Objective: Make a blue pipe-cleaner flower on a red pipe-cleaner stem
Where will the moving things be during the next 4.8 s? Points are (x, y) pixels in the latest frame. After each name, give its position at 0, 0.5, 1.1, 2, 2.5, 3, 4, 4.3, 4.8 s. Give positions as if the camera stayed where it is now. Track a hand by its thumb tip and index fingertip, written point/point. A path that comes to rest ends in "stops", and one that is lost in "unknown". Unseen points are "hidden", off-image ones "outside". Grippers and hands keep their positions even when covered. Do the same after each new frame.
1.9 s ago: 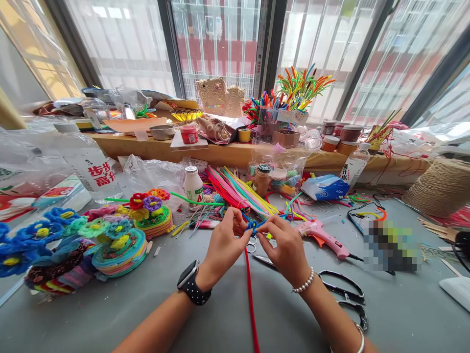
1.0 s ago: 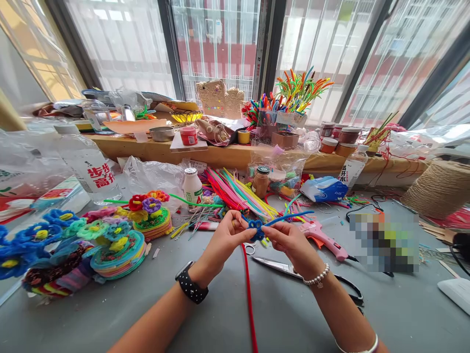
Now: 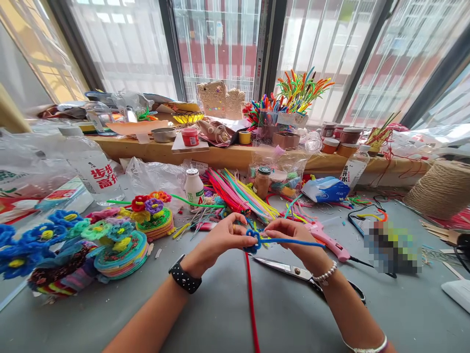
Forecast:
blue pipe-cleaner flower: (253, 239) (255, 227) (256, 231) (253, 229) (253, 228) (255, 228) (255, 233) stops
left hand: (257, 240)/(247, 225) (258, 233)/(253, 219) (257, 226)/(256, 226) (256, 228)/(250, 235) (257, 228)/(252, 235) (259, 229)/(255, 236) stops
right hand: (266, 234)/(266, 237) (263, 227)/(265, 236) (263, 227)/(263, 237) (264, 238)/(258, 234) (263, 234)/(262, 237) (262, 232)/(266, 241) (269, 232)/(262, 230) (268, 230)/(265, 236) (269, 234)/(262, 229)

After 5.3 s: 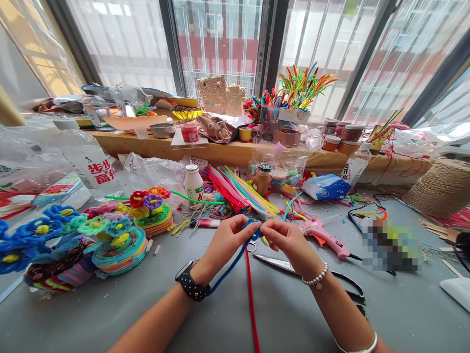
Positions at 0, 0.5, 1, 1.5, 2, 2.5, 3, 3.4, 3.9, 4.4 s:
blue pipe-cleaner flower: (253, 229) (258, 223) (258, 223) (257, 224) (261, 223) (265, 225) (261, 229) (249, 223) (240, 211) (241, 215)
small silver scissors: (251, 245) (251, 245) (251, 245) (251, 245) (251, 245) (251, 245) (251, 245) (251, 245) (250, 243) (267, 217)
left hand: (260, 225)/(252, 235) (264, 233)/(262, 232) (261, 228)/(259, 234) (261, 229)/(262, 233) (265, 234)/(265, 236) (267, 238)/(267, 234) (262, 234)/(259, 238) (253, 225)/(251, 227) (241, 213)/(238, 214) (243, 217)/(237, 221)
right hand: (263, 229)/(263, 237) (268, 223)/(269, 234) (265, 227)/(266, 238) (265, 226)/(263, 238) (278, 215)/(270, 226) (268, 224)/(268, 229) (265, 225)/(263, 228) (261, 228)/(260, 235) (258, 242)/(254, 239) (271, 230)/(270, 230)

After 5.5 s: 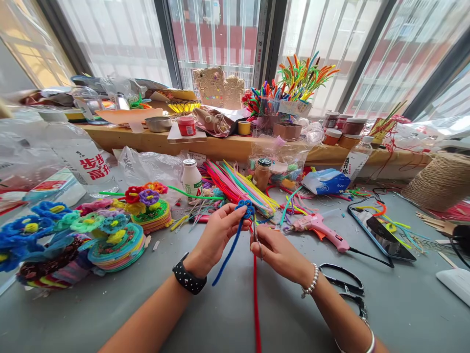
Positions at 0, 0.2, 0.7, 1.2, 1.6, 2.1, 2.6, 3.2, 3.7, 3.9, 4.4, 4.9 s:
blue pipe-cleaner flower: (245, 209) (245, 209) (241, 206) (244, 209) (242, 207) (248, 213) (248, 212) (246, 212) (248, 215) (247, 214) (256, 228) (261, 216)
small silver scissors: (256, 235) (256, 236) (254, 227) (257, 234) (259, 231) (258, 236) (257, 232) (260, 227) (261, 232) (261, 229) (273, 215) (285, 210)
left hand: (247, 210)/(240, 212) (246, 209)/(240, 211) (242, 208)/(237, 208) (245, 209)/(239, 210) (243, 208)/(240, 205) (247, 213)/(245, 211) (248, 212)/(245, 213) (248, 211)/(243, 204) (251, 214)/(241, 207) (249, 212)/(239, 205) (259, 229)/(250, 210) (262, 223)/(261, 237)
right hand: (250, 245)/(259, 251) (249, 242)/(260, 251) (250, 235)/(262, 250) (250, 246)/(266, 253) (253, 236)/(273, 248) (253, 244)/(260, 252) (250, 236)/(259, 251) (256, 237)/(268, 247) (250, 248)/(272, 249) (253, 241)/(275, 246) (262, 227)/(268, 239) (270, 218)/(273, 229)

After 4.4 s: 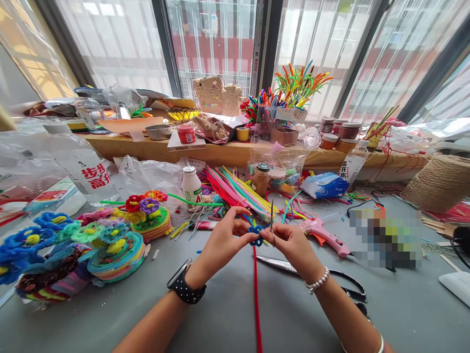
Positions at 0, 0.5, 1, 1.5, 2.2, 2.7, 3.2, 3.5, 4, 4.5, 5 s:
blue pipe-cleaner flower: (256, 234) (260, 222) (243, 219) (242, 219) (238, 216) (241, 217) (241, 217) (239, 216) (247, 221) (243, 215) (247, 218)
small silver scissors: (272, 222) (282, 216) (265, 227) (253, 244) (253, 239) (257, 245) (256, 242) (256, 240) (257, 241) (261, 239) (262, 242)
left hand: (259, 236)/(250, 217) (261, 229)/(261, 243) (247, 217)/(245, 220) (246, 216)/(241, 224) (241, 214)/(238, 219) (246, 215)/(240, 216) (246, 215)/(241, 219) (244, 214)/(238, 217) (250, 218)/(244, 226) (247, 215)/(243, 216) (252, 221)/(245, 220)
right hand: (262, 234)/(268, 245) (269, 224)/(272, 235) (257, 236)/(253, 249) (247, 255)/(248, 264) (244, 244)/(260, 262) (245, 262)/(265, 264) (250, 254)/(263, 268) (248, 249)/(265, 262) (257, 251)/(257, 263) (252, 243)/(270, 256) (255, 250)/(269, 260)

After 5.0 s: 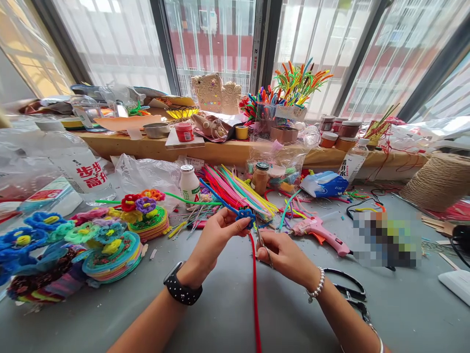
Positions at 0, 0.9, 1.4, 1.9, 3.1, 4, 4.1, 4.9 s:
right hand: (253, 250)/(268, 259) (257, 256)/(270, 261) (255, 250)/(275, 255) (250, 251)/(270, 256) (267, 256)/(273, 263) (262, 244)/(278, 256) (262, 246)/(275, 256) (256, 260)/(278, 260)

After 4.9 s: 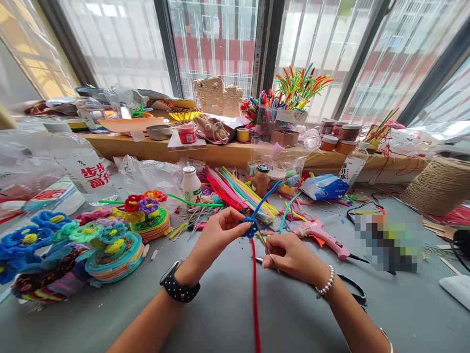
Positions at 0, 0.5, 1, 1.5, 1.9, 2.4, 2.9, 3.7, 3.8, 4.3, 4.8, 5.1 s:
blue pipe-cleaner flower: (250, 227) (246, 221) (248, 223) (246, 224) (245, 223) (247, 225) (245, 222) (242, 221) (244, 223) (252, 237) (256, 240) (257, 243)
small silver scissors: (266, 246) (268, 238) (267, 247) (266, 244) (264, 244) (264, 247) (263, 244) (323, 205) (300, 213) (275, 226) stops
left hand: (253, 225)/(245, 224) (249, 220)/(243, 217) (250, 221)/(239, 210) (248, 221)/(235, 214) (247, 221)/(234, 213) (247, 222)/(236, 215) (247, 220)/(236, 212) (247, 219)/(241, 211) (249, 222)/(243, 211) (259, 240)/(251, 225) (261, 242)/(252, 222) (259, 246)/(254, 224)
right hand: (256, 261)/(279, 262) (260, 251)/(277, 259) (257, 261)/(274, 263) (259, 260)/(282, 262) (261, 260)/(278, 272) (269, 257)/(268, 275) (259, 256)/(273, 268) (332, 208)/(308, 226) (304, 218)/(291, 232) (260, 238)/(261, 241) (262, 236)/(263, 241) (262, 244)/(267, 248)

